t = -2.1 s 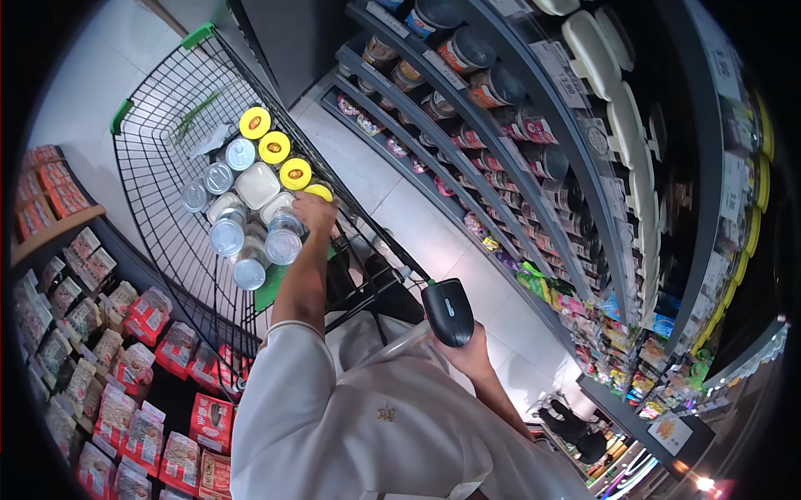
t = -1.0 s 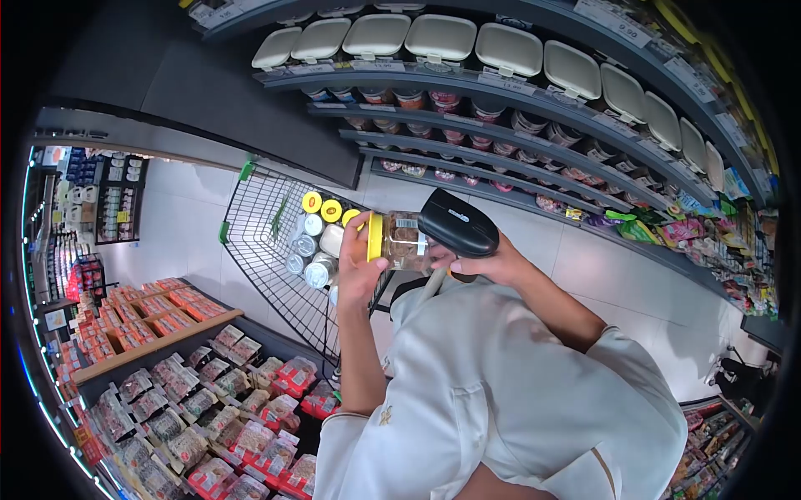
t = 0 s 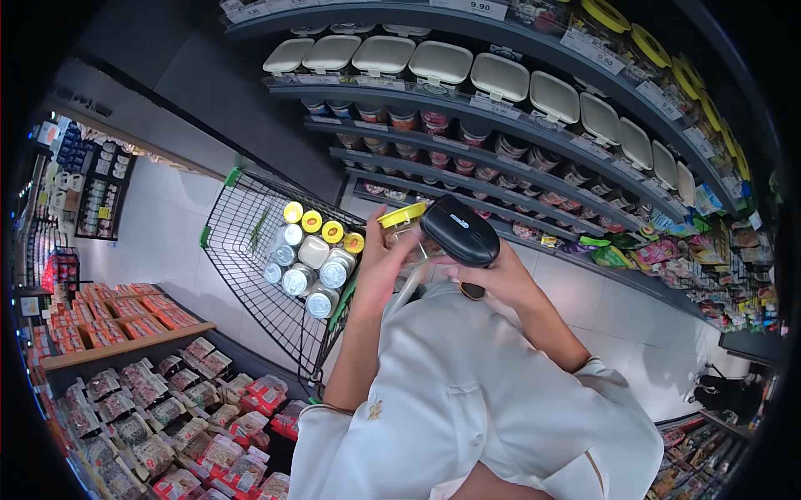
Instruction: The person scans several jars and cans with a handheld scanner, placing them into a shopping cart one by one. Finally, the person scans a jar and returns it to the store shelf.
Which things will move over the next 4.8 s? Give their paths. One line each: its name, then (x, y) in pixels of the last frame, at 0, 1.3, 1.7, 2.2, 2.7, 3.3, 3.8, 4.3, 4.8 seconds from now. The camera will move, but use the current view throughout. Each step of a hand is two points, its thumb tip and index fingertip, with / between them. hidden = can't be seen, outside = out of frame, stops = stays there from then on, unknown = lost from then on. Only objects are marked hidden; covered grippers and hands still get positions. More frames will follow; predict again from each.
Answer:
black handheld barcode scanner: (459, 232) (502, 237) (519, 260) (598, 283) (688, 294) (756, 233) (752, 206) (749, 204) (749, 241)
yellow-lidded jar with green-orange fruit label: (407, 232) (430, 228) (459, 238) (569, 266) (693, 255) (764, 191) (759, 164) stops
left hand: (415, 232)/(389, 207) (450, 265)/(405, 187) (458, 279)/(442, 199) (558, 286)/(555, 231) (685, 284)/(699, 248) unknown
right hand: (451, 271)/(443, 240) (482, 274)/(478, 220) (494, 290)/(500, 246) (577, 310)/(585, 276) (675, 312)/(686, 286) (743, 246)/(755, 226) (743, 223)/(760, 192) (741, 220)/(760, 192) (736, 249)/(746, 224)

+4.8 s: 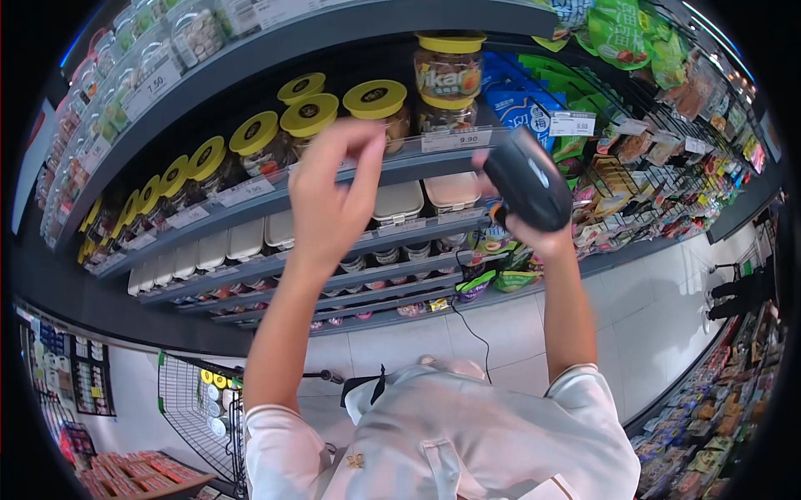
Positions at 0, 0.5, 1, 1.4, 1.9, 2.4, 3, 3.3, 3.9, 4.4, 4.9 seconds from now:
black handheld barcode scanner: (527, 181) (335, 381) (250, 417) (249, 415) (248, 405) (244, 401) (255, 453) (333, 430) (351, 439) (302, 395) (297, 392)
yellow-lidded jar with red peach label: (234, 383) (234, 383) (234, 383) (234, 383) (235, 381) (210, 385) (221, 409) (281, 411) (287, 398) (263, 380) (262, 379)
left hand: (379, 147)/(377, 128) (309, 382)/(309, 382) (196, 386)/(195, 386) (241, 383)/(235, 387) (241, 378)/(232, 387) (212, 385)/(206, 389) (202, 405)/(227, 380) (260, 425)/(272, 390) (256, 394)/(303, 378) (240, 391)/(263, 362) (279, 403)/(249, 358)
right hand: (502, 221)/(496, 166) (350, 408)/(337, 392) (257, 435)/(253, 422) (250, 435)/(250, 420) (245, 423)/(248, 415) (242, 420)/(241, 410) (256, 466)/(240, 438) (324, 461)/(309, 410) (362, 465)/(348, 437) (303, 428)/(295, 404) (289, 419)/(288, 391)

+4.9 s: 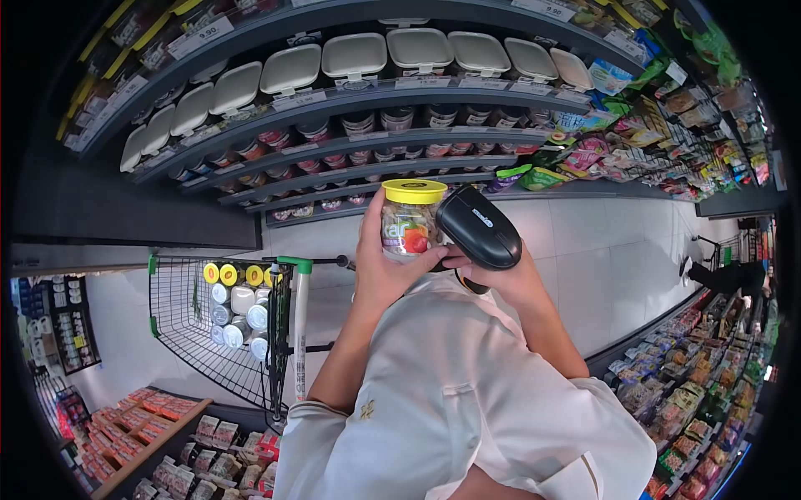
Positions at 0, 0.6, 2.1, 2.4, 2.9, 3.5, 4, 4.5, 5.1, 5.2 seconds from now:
black handheld barcode scanner: (479, 229) (543, 206) outside outside outside outside (449, 151) (298, 272) (306, 269) (304, 269)
yellow-lidded jar with red peach label: (411, 219) (497, 175) outside outside outside outside stops
left hand: (440, 251)/(388, 190) (510, 218)/(473, 150) outside outside outside outside (309, 144)/(305, 158) (238, 276)/(231, 282) (236, 271)/(221, 274) (236, 273)/(220, 274)
right hand: (463, 270)/(457, 232) (532, 243)/(532, 222) (571, 24)/outside (573, 25)/outside (570, 24)/outside (581, 30)/outside (450, 192)/(419, 157) (303, 304)/(305, 291) (306, 297)/(303, 285) (303, 296)/(301, 285)

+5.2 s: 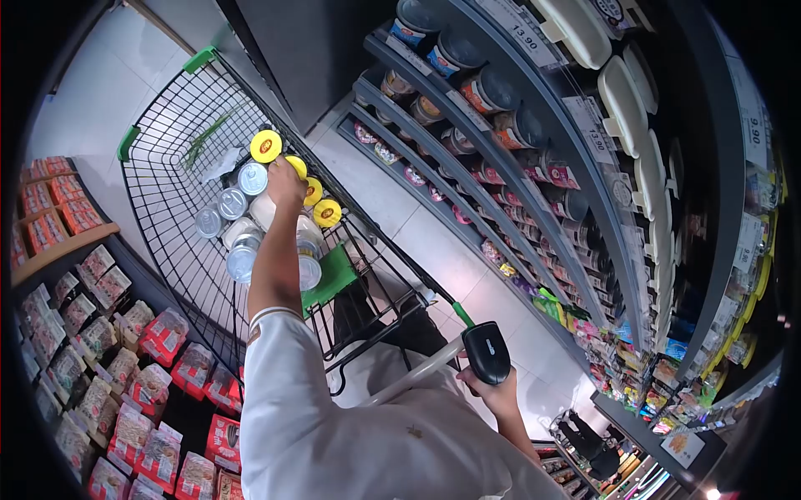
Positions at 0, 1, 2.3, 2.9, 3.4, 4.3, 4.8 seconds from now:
black handheld barcode scanner: (487, 352) (566, 428) (611, 416) (612, 413) (622, 424) (710, 393) (714, 369)
yellow-lidded jar with purple grape label: (294, 169) (528, 395) (607, 411) (613, 403) (642, 400) (746, 376) (752, 348)
left hand: (304, 182)/(282, 164) (528, 392)/(556, 345) (598, 429)/(625, 385) (596, 426)/(638, 383) (615, 422)/(664, 390) (726, 374)/(759, 366) (737, 342)/(769, 326)
right hand: (466, 376)/(465, 359) (539, 453)/(551, 424) (596, 432)/(608, 410) (596, 430)/(611, 403) (603, 437)/(628, 415) (694, 398)/(724, 385) (700, 379)/(715, 366)

